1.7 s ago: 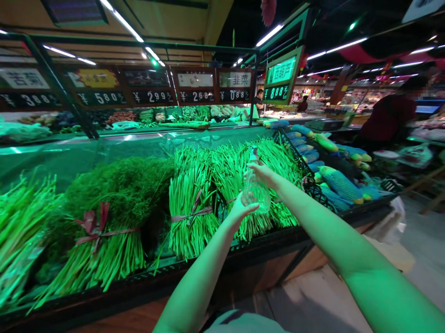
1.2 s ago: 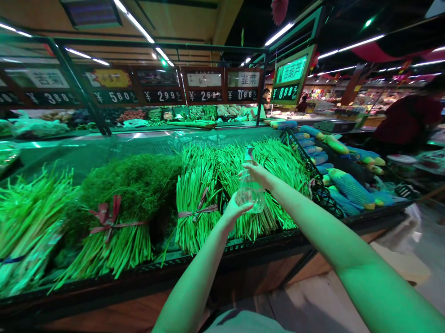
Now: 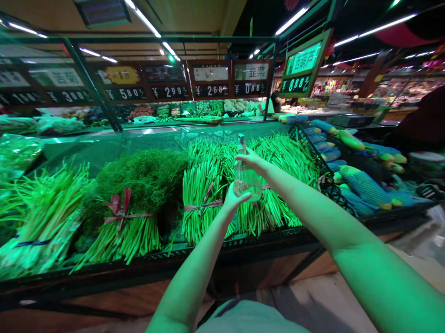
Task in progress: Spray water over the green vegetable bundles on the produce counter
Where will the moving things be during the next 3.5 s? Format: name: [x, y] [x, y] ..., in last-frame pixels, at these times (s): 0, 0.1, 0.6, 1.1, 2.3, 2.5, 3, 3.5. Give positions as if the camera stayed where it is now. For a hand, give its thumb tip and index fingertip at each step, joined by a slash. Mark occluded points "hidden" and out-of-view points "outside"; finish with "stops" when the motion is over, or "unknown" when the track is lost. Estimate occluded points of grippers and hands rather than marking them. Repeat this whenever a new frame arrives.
clear plastic spray bottle: [246, 175] [250, 174] [272, 175] [281, 175] [233, 175] [233, 177] [243, 180] [263, 180]
left hand: [251, 193]/[243, 181] [255, 192]/[247, 181] [278, 191]/[271, 181] [285, 192]/[275, 181] [238, 192]/[230, 182] [237, 194]/[230, 184] [247, 197]/[240, 185] [271, 198]/[262, 186]
right hand: [234, 158]/[237, 155] [237, 157]/[241, 154] [260, 157]/[262, 155] [269, 158]/[271, 157] [220, 159]/[222, 157] [219, 161]/[221, 160] [230, 163]/[232, 162] [256, 162]/[259, 159]

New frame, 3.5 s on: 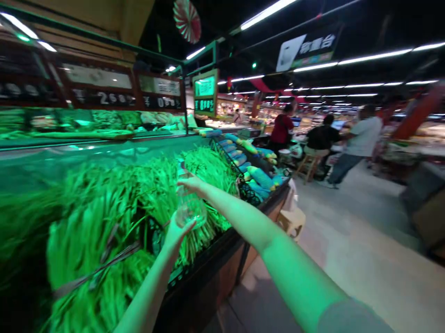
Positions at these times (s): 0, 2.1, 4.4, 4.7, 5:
clear plastic spray bottle: [189, 201] [167, 211] outside [279, 325] [229, 262]
left hand: [198, 219]/[190, 206] [170, 231]/[162, 215] unknown

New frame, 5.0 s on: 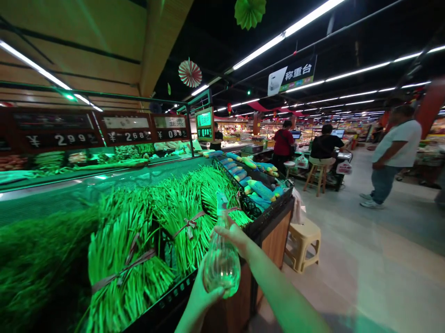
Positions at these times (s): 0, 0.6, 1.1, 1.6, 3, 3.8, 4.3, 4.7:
clear plastic spray bottle: [222, 253] [198, 214] [199, 200] [191, 202] [186, 204] [189, 205] stops
left hand: [219, 288]/[213, 252] [196, 229]/[195, 217] [199, 215]/[197, 204] [191, 217]/[191, 205] [184, 222]/[186, 208] stops
right hand: [215, 228]/[216, 221] [189, 198]/[191, 198] [189, 186]/[191, 183] [182, 189]/[184, 184] [177, 192]/[181, 188] [183, 192]/[185, 191] stops

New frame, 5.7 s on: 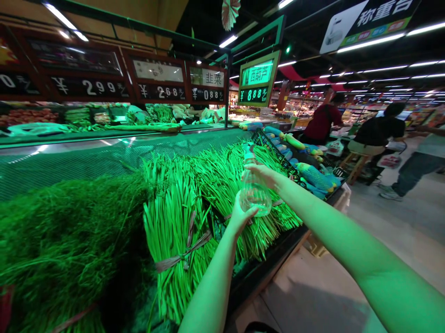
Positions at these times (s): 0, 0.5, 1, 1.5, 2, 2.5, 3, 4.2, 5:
clear plastic spray bottle: [254, 186] [252, 186] [253, 187] [256, 189] [262, 192] [262, 191] [260, 190] [235, 264] [190, 258]
left hand: [257, 207]/[250, 190] [255, 206]/[248, 189] [256, 206]/[248, 190] [256, 208]/[252, 191] [262, 214]/[258, 195] [263, 214]/[258, 196] [262, 212]/[255, 193] outside/[230, 261] outside/[189, 252]
right hand: [244, 168]/[243, 165] [242, 168]/[242, 167] [243, 168]/[244, 169] [247, 169]/[249, 169] [253, 172]/[255, 172] [254, 172]/[255, 172] [251, 170]/[251, 168] [220, 224]/[221, 225] [159, 228]/[177, 200]

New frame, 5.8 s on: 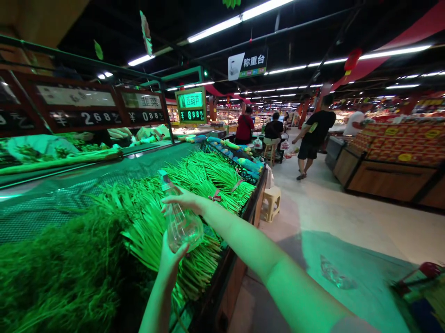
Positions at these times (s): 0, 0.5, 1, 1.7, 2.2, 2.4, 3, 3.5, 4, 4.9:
clear plastic spray bottle: [181, 218] [188, 212] [199, 200] [199, 200] [199, 205] [198, 204] [198, 205] [198, 204] [200, 206] [200, 210]
left hand: [191, 240]/[184, 220] [198, 232]/[190, 215] [206, 219]/[197, 206] [208, 217]/[198, 205] [206, 223]/[196, 211] [207, 224]/[196, 211] [205, 224]/[195, 210] [206, 226]/[195, 210] [208, 229]/[198, 211] [204, 233]/[198, 212]
right hand: [158, 204]/[163, 195] [167, 200]/[172, 193] [183, 188]/[183, 180] [184, 187]/[184, 179] [182, 191]/[183, 183] [181, 192]/[183, 187] [181, 192]/[182, 186] [181, 192]/[182, 185] [184, 193]/[185, 184] [184, 194]/[185, 188]

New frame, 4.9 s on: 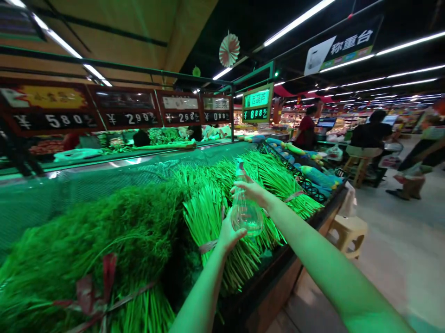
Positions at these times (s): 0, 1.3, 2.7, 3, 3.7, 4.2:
clear plastic spray bottle: [245, 204] [250, 205] [254, 210] [254, 209] [259, 215] [258, 216]
left hand: [246, 230]/[243, 207] [252, 232]/[247, 209] [254, 234]/[250, 210] [254, 235]/[251, 211] [260, 241]/[256, 214] [264, 247]/[257, 216]
right hand: [234, 184]/[235, 178] [239, 185]/[240, 180] [243, 186]/[244, 185] [243, 187]/[244, 187] [251, 189]/[251, 193] [245, 192]/[246, 187]

